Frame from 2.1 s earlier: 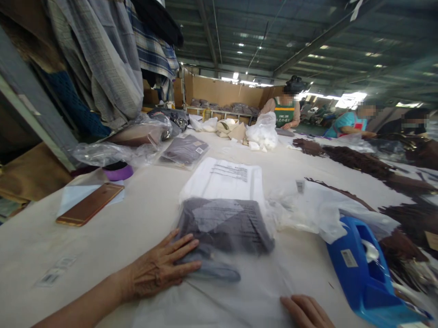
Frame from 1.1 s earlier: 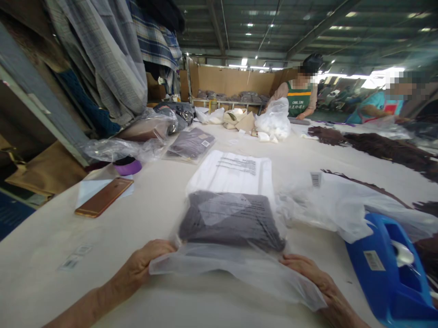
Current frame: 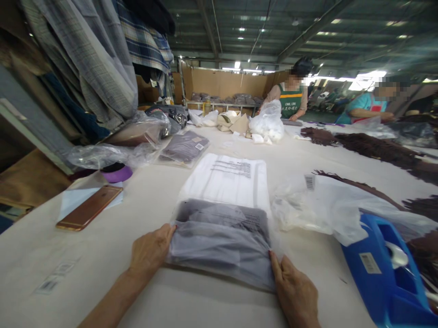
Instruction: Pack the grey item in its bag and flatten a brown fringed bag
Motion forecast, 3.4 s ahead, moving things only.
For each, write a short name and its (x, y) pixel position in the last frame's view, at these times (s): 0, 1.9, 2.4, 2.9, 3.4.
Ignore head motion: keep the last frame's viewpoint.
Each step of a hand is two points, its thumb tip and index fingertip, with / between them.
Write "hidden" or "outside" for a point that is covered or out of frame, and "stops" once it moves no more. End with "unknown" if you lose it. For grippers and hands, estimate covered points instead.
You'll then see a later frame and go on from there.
right hand: (276, 262)/(274, 265) outside outside (292, 270)/(298, 283) (251, 230)/(255, 228)

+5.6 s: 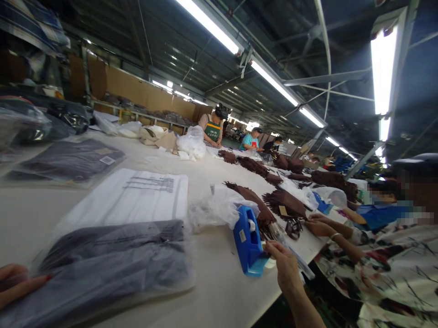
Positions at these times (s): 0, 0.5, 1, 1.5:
grey item in clear plastic bag: hidden (128, 273) (110, 270) (101, 272)

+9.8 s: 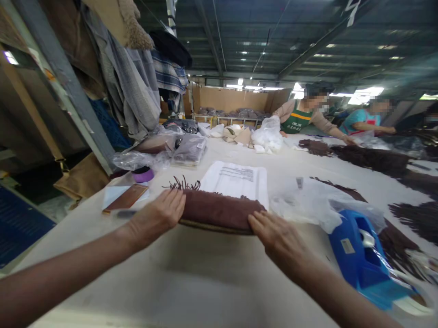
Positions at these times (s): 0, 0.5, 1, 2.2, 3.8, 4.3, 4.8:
brown fringed bag: (219, 210) (209, 248) (217, 251) (218, 247) (208, 244) (219, 243) (226, 240)
left hand: (173, 210)/(186, 203) (209, 270)/(232, 256) (201, 268)/(230, 253) (219, 270)/(227, 258) (169, 221)/(196, 222) (221, 242)/(209, 223) (239, 265)/(228, 238)
right hand: (269, 233)/(249, 222) (258, 293)/(239, 276) (282, 242)/(268, 230) (242, 256)/(235, 247) unknown

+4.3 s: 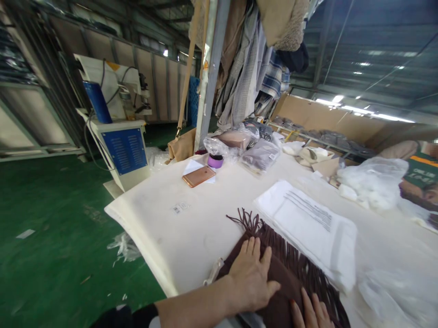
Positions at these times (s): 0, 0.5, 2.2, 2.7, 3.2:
brown fringed bag: (277, 282) (274, 276) (300, 279) (313, 280) (300, 269)
left hand: (283, 285)/(269, 248) outside/(288, 284) unknown

